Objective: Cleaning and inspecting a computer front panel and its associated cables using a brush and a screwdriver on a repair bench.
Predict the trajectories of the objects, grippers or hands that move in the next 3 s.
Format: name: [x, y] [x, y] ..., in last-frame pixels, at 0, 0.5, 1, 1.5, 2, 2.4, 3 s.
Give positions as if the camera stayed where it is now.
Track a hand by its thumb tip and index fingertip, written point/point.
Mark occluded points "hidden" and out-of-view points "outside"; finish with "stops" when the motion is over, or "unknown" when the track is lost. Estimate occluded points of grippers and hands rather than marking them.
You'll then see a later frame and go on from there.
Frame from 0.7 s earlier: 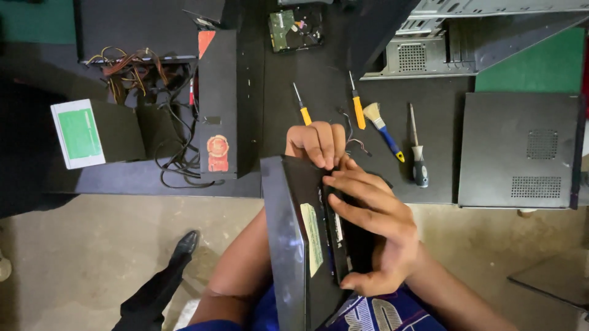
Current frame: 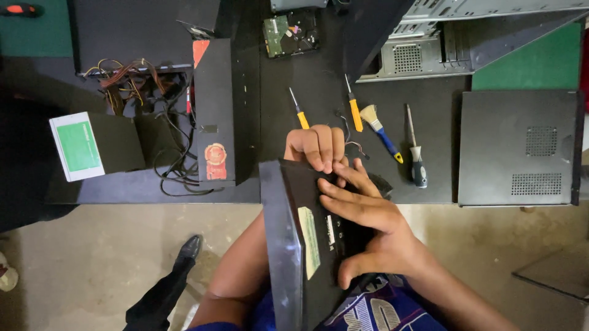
black computer front panel with cables: [315, 246] [329, 243] [406, 168] [445, 165] [465, 201] [405, 177] [362, 166]
left hand: [323, 175]/[317, 171] [303, 161]/[317, 164] [358, 106]/[348, 95] [393, 139]/[378, 78] [387, 210]/[370, 168] [367, 162]/[350, 117] [345, 117]/[349, 116]
right hand: [343, 285]/[322, 200] [406, 313]/[352, 203] [438, 165]/[440, 151] [503, 153]/[496, 128] [510, 196]/[524, 162] [457, 152]/[452, 132] [398, 124]/[381, 125]

